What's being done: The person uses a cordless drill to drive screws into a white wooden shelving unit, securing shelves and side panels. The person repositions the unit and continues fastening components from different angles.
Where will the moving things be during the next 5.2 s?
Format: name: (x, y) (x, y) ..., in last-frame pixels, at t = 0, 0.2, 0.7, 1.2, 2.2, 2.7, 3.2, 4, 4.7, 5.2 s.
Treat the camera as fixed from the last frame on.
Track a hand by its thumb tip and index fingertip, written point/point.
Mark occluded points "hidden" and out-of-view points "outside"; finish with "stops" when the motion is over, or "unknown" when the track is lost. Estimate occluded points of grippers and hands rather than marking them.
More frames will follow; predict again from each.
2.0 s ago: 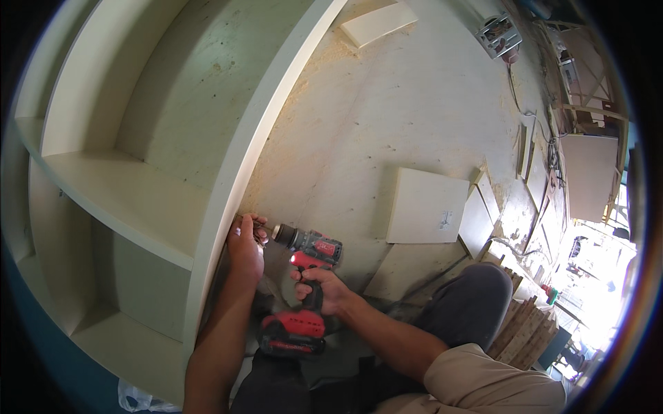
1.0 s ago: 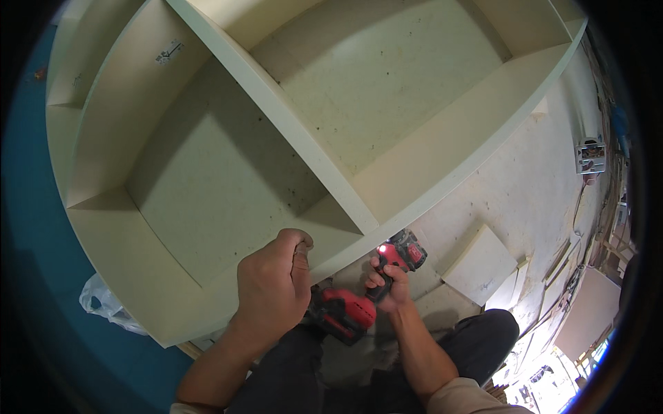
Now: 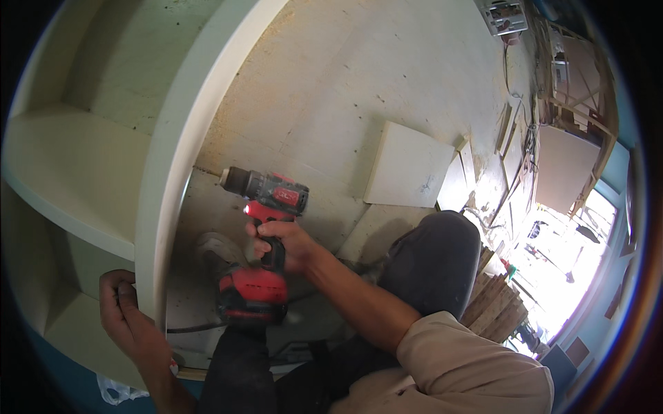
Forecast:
red and black cordless drill: (267, 211) (266, 210) (263, 208) (255, 201) (441, 176) (424, 160) (432, 157) (441, 178) (613, 164) hidden
left hand: (119, 284)/(132, 281) (118, 285)/(131, 284) (118, 285)/(131, 286) (103, 273)/(112, 270) (117, 263)/(119, 256) (178, 361)/(174, 357) (199, 379)/(203, 375) outside outside outside
right hand: (262, 228)/(252, 223) (259, 228)/(248, 221) (255, 227)/(243, 223) (244, 219)/(236, 215) (446, 192)/(442, 181) (429, 175)/(430, 169) (432, 177)/(433, 171) (439, 193)/(438, 188) (612, 190)/(611, 186) unknown

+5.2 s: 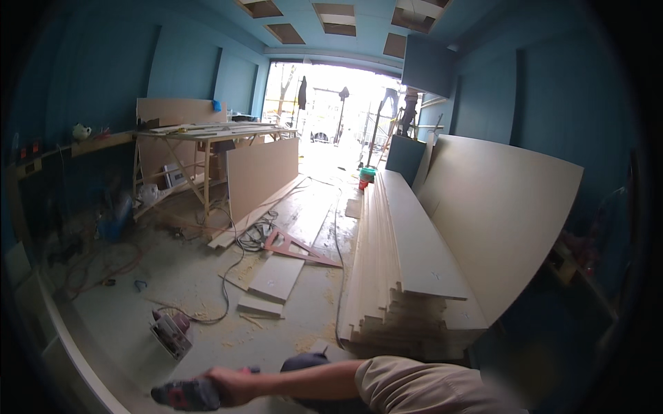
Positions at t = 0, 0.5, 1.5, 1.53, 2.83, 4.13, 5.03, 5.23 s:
red and black cordless drill: (191, 394) (206, 403) (189, 356) (196, 352) (192, 408) outside outside outside
right hand: (213, 406)/(191, 392) outside (202, 373)/(188, 370) (209, 369)/(196, 368) outside outside outside outside

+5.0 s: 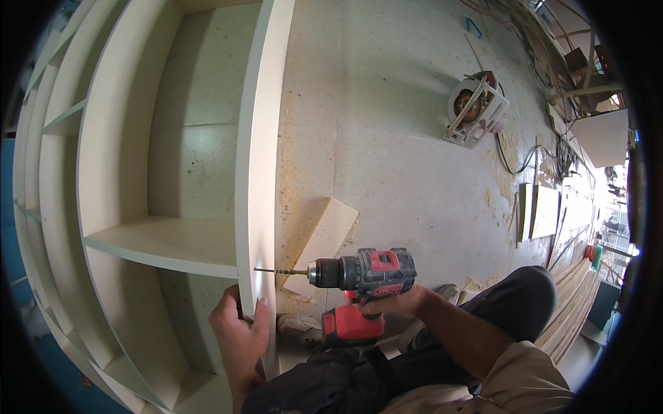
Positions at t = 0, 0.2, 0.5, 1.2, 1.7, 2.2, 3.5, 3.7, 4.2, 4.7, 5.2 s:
red and black cordless drill: (369, 279) (368, 279) (365, 280) (357, 277) (355, 279) (350, 280) (385, 293) (381, 284) (384, 275) (360, 245) (352, 246)
dark screw: hidden hidden hidden hidden hidden hidden (308, 264) (297, 260) (313, 254) (297, 239) (284, 226)
left hand: (262, 303)/(249, 293) (263, 304)/(250, 293) (264, 304)/(252, 292) (265, 305)/(253, 294) (264, 304)/(253, 292) (261, 303)/(250, 290) (299, 259)/(302, 258) (292, 253)/(297, 255) (299, 243)/(308, 243) (303, 227)/(316, 229) (291, 225)/(304, 226)
right hand: (363, 311)/(353, 295) (362, 312)/(350, 296) (358, 312)/(347, 296) (351, 310)/(337, 294) (348, 309)/(337, 294) (348, 307)/(339, 289) (378, 318)/(374, 293) (375, 314)/(368, 295) (379, 302)/(368, 285) (362, 253)/(351, 252) (352, 261)/(337, 252)

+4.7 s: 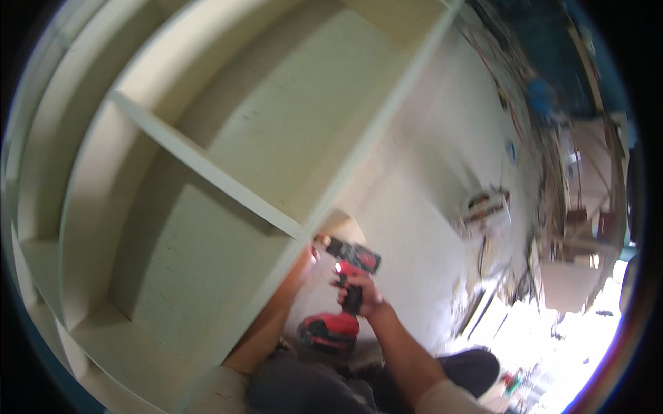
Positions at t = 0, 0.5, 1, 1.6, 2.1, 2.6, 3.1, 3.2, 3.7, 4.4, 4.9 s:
red and black cordless drill: (348, 271) (343, 269) (350, 265) (351, 263) (346, 260) (345, 262) (349, 261) (349, 262) (359, 262) (339, 259) (336, 259)
dark screw: (305, 240) (295, 223) hidden hidden (298, 221) (296, 223) hidden hidden hidden (300, 219) (297, 219)
left hand: (307, 232)/(316, 240) (299, 224)/(309, 232) (304, 222)/(314, 224) (302, 216)/(312, 223) (309, 311)/(314, 300) (257, 316)/(250, 289) (271, 322)/(260, 278) (270, 321)/(262, 279) (271, 321)/(265, 272) (230, 327)/(206, 283) (228, 322)/(206, 283)
right hand: (348, 279)/(336, 274) (338, 282)/(326, 268) (348, 279)/(336, 265) (348, 278)/(337, 264) (339, 276)/(330, 262) (339, 280)/(329, 265) (344, 278)/(331, 265) (345, 277)/(334, 266) (346, 276)/(333, 262) (332, 274)/(322, 259) (327, 274)/(319, 260)

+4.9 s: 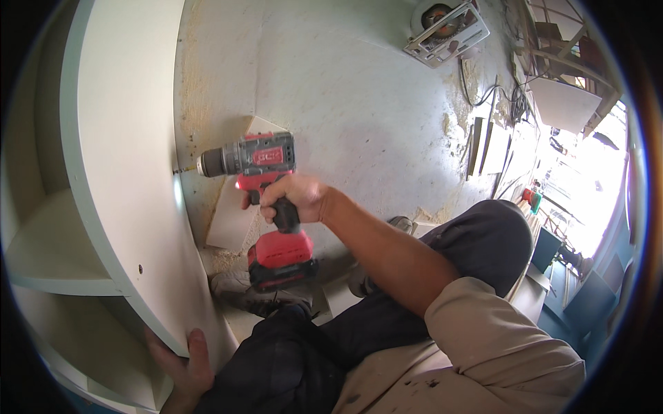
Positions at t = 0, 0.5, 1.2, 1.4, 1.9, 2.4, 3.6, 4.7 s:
red and black cordless drill: (263, 176) (253, 177) (363, 87) (395, 128) (395, 132) (403, 123) hidden outside
left hand: (191, 337)/(153, 307) (178, 325)/(144, 298) (163, 327)/(140, 308) (161, 316)/(147, 309) (155, 339)/(130, 341) (77, 107)/(38, 107) outside outside
right hand: (263, 202)/(244, 189) (250, 200)/(239, 196) (363, 107)/(362, 73) (403, 146)/(392, 117) (397, 146)/(392, 126) (386, 136)/(387, 122) (471, 42)/(466, 39) outside

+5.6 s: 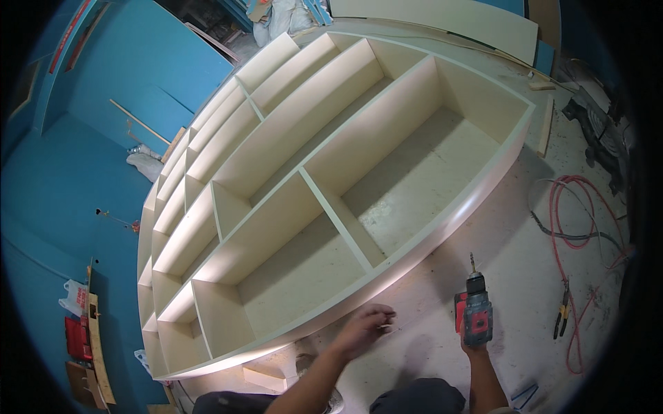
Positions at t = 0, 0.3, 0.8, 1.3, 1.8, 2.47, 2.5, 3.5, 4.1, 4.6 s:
red and black cordless drill: (474, 315) (477, 291) (465, 357) (431, 350) (421, 354) (423, 356) (423, 356) (422, 356) (408, 336) (402, 338)
dark screw: hidden hidden hidden hidden hidden (402, 310) (401, 310) (397, 311) (377, 278) (372, 281)
left hand: (380, 317)/(386, 312) (412, 309)/(413, 299) (428, 314)/(433, 308) (391, 313)/(394, 307) (403, 315)/(408, 309) (400, 308)/(403, 307) (400, 309)/(402, 308) (397, 304)/(398, 309) (380, 279)/(387, 288) (376, 282)/(382, 292)
right hand: (479, 316)/(472, 308) (476, 296)/(470, 289) (449, 369)/(452, 357) (416, 367)/(428, 349) (412, 370)/(424, 358) (410, 372)/(424, 357) (409, 372)/(424, 356) (410, 372)/(418, 356) (393, 354)/(400, 332) (389, 354)/(395, 333)

